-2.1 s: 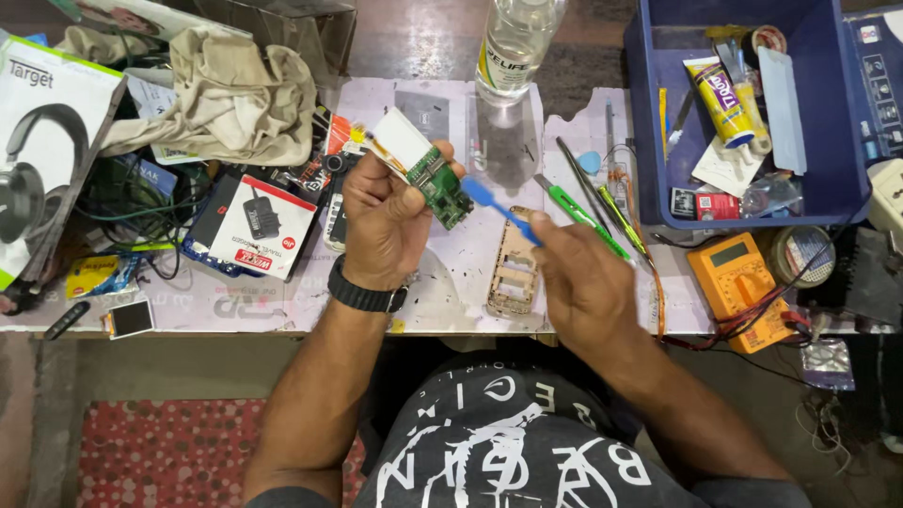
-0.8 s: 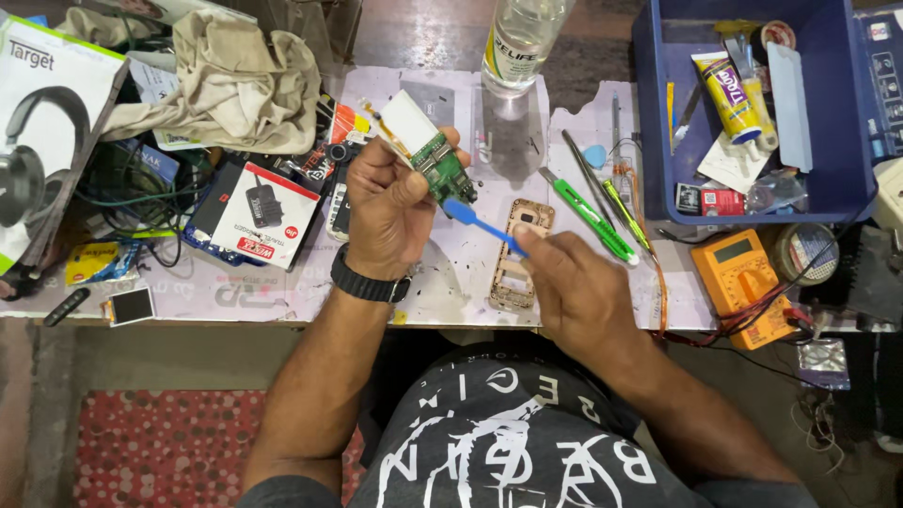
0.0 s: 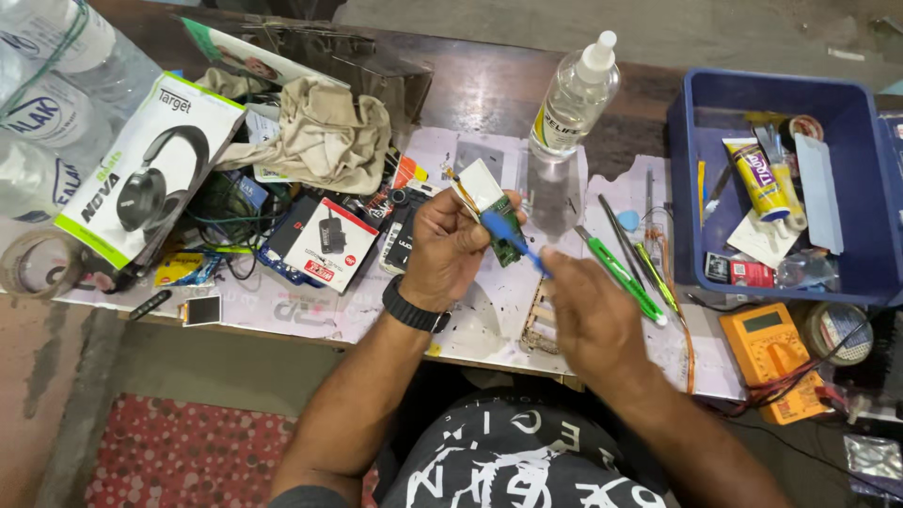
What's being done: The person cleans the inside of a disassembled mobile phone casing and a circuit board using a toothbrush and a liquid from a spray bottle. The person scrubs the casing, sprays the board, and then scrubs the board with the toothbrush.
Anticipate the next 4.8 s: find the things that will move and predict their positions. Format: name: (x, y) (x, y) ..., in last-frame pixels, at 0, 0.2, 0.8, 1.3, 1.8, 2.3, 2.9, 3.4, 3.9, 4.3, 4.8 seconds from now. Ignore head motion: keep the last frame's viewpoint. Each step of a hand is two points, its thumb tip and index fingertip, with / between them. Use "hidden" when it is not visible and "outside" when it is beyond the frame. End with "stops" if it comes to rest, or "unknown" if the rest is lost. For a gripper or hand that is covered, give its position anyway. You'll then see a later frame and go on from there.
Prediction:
green circuit board: (492, 213) (492, 211) (494, 207) (486, 199) (494, 194) (481, 194) (476, 197) (485, 224) (501, 294) (545, 397) (542, 323)
blue toothbrush: (535, 260) (534, 258) (550, 242) (551, 274) (534, 259) (538, 271) (539, 265) (583, 232) (598, 229) (571, 324) (606, 250)
left hand: (481, 236)/(491, 198) (481, 232)/(490, 198) (484, 231)/(493, 195) (478, 222)/(482, 183) (484, 220)/(486, 187) (474, 214)/(474, 180) (469, 216)/(469, 179) (475, 252)/(474, 199) (486, 344)/(486, 286) (496, 358)/(565, 357) (579, 363)/(586, 341)
right hand: (556, 276)/(557, 240) (550, 274)/(552, 237) (560, 275)/(559, 240) (558, 297)/(559, 265) (552, 293)/(555, 260) (550, 290)/(551, 255) (564, 281)/(559, 246) (547, 286)/(557, 241) (557, 306)/(558, 268) (594, 399)/(564, 345) (615, 302)/(596, 258)

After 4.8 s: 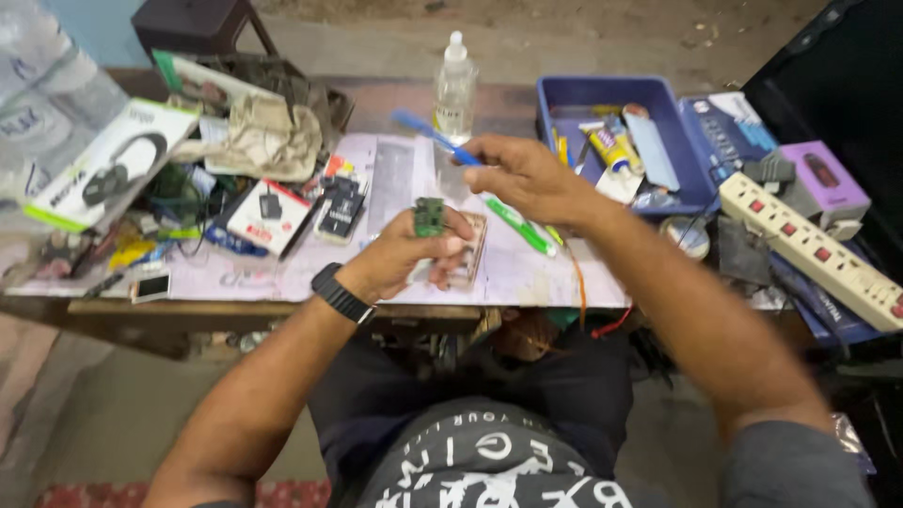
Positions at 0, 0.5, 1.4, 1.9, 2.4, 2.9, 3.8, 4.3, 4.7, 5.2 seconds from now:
green circuit board: (429, 219) (414, 21) (437, 36) (440, 24) (458, 154) (457, 216) (529, 224) (548, 222) (538, 226) (509, 225)
blue toothbrush: (454, 150) (502, 108) (488, 121) (485, 98) (526, 198) (522, 240) (581, 255) (602, 247) (584, 252) (561, 246)
left hand: (458, 241)/(466, 236) (449, 43)/(444, 40) (463, 48)/(465, 45) (470, 46)/(458, 53) (473, 143)/(467, 138) (475, 213)/(472, 202) (541, 222)/(546, 208) (552, 230)/(568, 205) (545, 226)/(559, 206) (518, 228)/(524, 211)
right hand: (467, 183)/(453, 162) (503, 103)/(496, 87) (491, 120)/(480, 107) (485, 116)/(479, 95) (529, 225)/(530, 180) (531, 264)/(529, 227) (599, 272)/(593, 242) (610, 271)/(604, 239) (599, 269)/(596, 239) (574, 263)/(567, 232)

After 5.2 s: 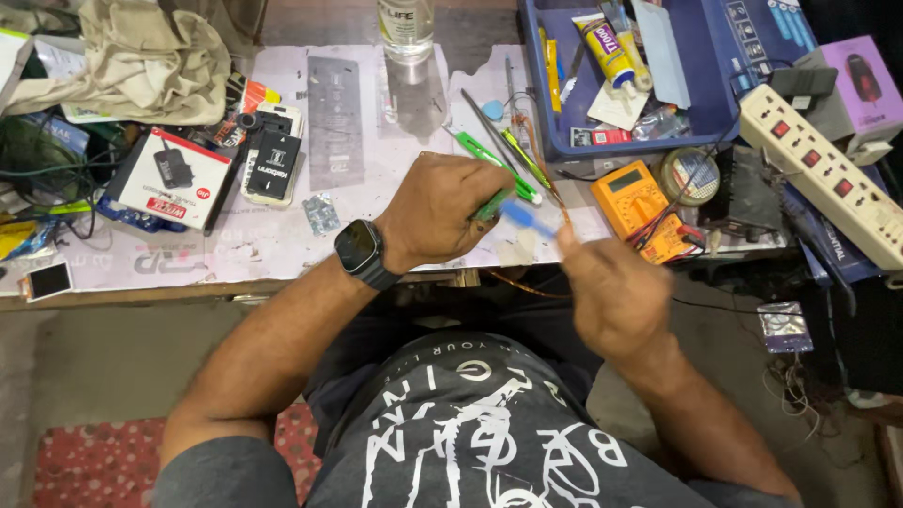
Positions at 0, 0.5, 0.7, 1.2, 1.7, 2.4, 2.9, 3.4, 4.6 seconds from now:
green circuit board: (490, 206) (467, 208) (463, 209) (459, 205) (465, 200) (461, 203) (458, 199) stops
blue toothbrush: (557, 237) (536, 232) (531, 232) (533, 223) (511, 242) (523, 231) (526, 220) (519, 228) (548, 206)
left hand: (501, 208)/(508, 188) (478, 208)/(480, 190) (475, 208)/(477, 188) (472, 203)/(472, 187) (474, 200)/(472, 186) (470, 203)/(475, 183) (472, 203)/(474, 183) (471, 200)/(472, 183) (474, 195)/(471, 181)
right hand: (573, 254)/(564, 223) (543, 254)/(532, 228) (546, 251)/(531, 224) (544, 249)/(527, 220) (539, 259)/(517, 233) (547, 246)/(530, 216) (547, 244)/(528, 214) (549, 240)/(529, 212) (557, 229)/(543, 199)

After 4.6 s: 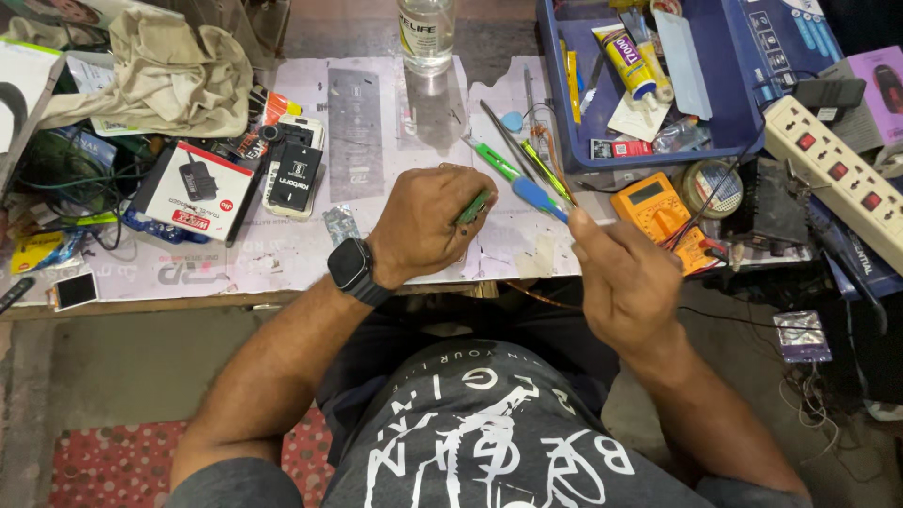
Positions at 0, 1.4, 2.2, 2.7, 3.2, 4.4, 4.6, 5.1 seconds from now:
green circuit board: (473, 209) (465, 208) (461, 232) (422, 272) (312, 318) (414, 257) (417, 250) (424, 249)
blue toothbrush: (567, 219) (549, 225) (542, 253) (538, 258) (444, 295) (455, 249) (460, 243) (464, 241)
left hand: (491, 205)/(489, 192) (481, 207)/(482, 195) (483, 225)/(481, 214) (439, 261)/(438, 247) (333, 303)/(326, 292) (433, 254)/(429, 239) (434, 251)/(434, 233) (439, 247)/(441, 227)
right hand: (575, 241)/(563, 212) (568, 252)/(553, 218) (555, 276)/(546, 245) (545, 284)/(542, 242) (459, 314)/(442, 281) (473, 274)/(454, 239) (478, 275)/(453, 239) (487, 268)/(460, 237)

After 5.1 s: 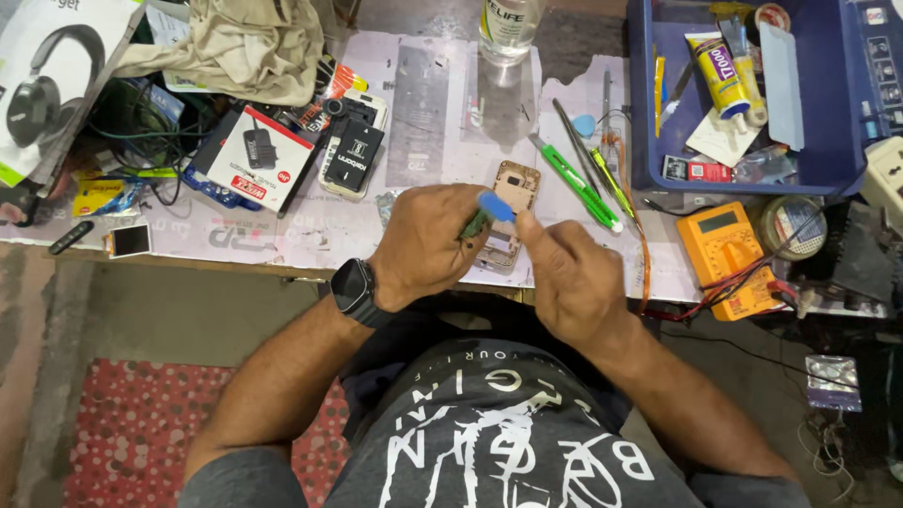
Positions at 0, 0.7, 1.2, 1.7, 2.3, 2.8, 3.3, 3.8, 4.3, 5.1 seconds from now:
green circuit board: (474, 224) (478, 223) (479, 218) (480, 214) (478, 211) (460, 177) (478, 191) (484, 207) (487, 205) (492, 212)
blue toothbrush: (519, 223) (522, 226) (525, 217) (527, 216) (520, 215) (536, 211) (514, 186) (505, 200) (524, 197) (512, 209)
left hand: (489, 224)/(495, 204) (495, 223)/(495, 205) (496, 219)/(496, 202) (494, 219)/(498, 195) (495, 207)/(505, 185) (497, 192)/(491, 188) (500, 190)/(501, 174) (498, 200)/(500, 186) (500, 199)/(504, 182) (513, 198)/(512, 183)
right hand: (535, 254)/(518, 219) (541, 252)/(527, 216) (543, 247)/(526, 211) (545, 248)/(526, 212) (538, 243)/(527, 202) (532, 228)/(528, 182) (535, 204)/(515, 170) (542, 218)/(507, 188) (549, 211)/(518, 185) (547, 222)/(518, 196)

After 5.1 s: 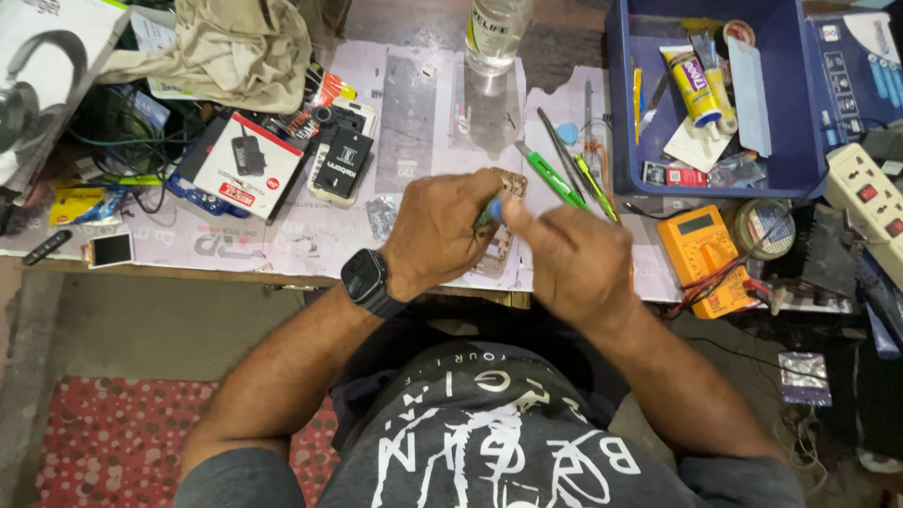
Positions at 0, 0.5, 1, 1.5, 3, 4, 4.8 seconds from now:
green circuit board: (484, 217) (485, 222) (493, 222) (489, 218) (481, 223) (477, 229) (431, 195)
blue toothbrush: (504, 214) (505, 219) (515, 219) (514, 213) (495, 209) (493, 216) (565, 222)
left hand: (504, 204)/(503, 189) (505, 209)/(511, 190) (506, 214)/(500, 199) (503, 216)/(510, 192) (504, 208)/(500, 203) (498, 205)/(483, 209) (466, 177)/(452, 187)
right hand: (537, 227)/(510, 202) (539, 226)/(512, 205) (541, 232)/(517, 210) (543, 228)/(516, 204) (516, 221)/(509, 196) (516, 221)/(499, 199) (563, 241)/(569, 210)

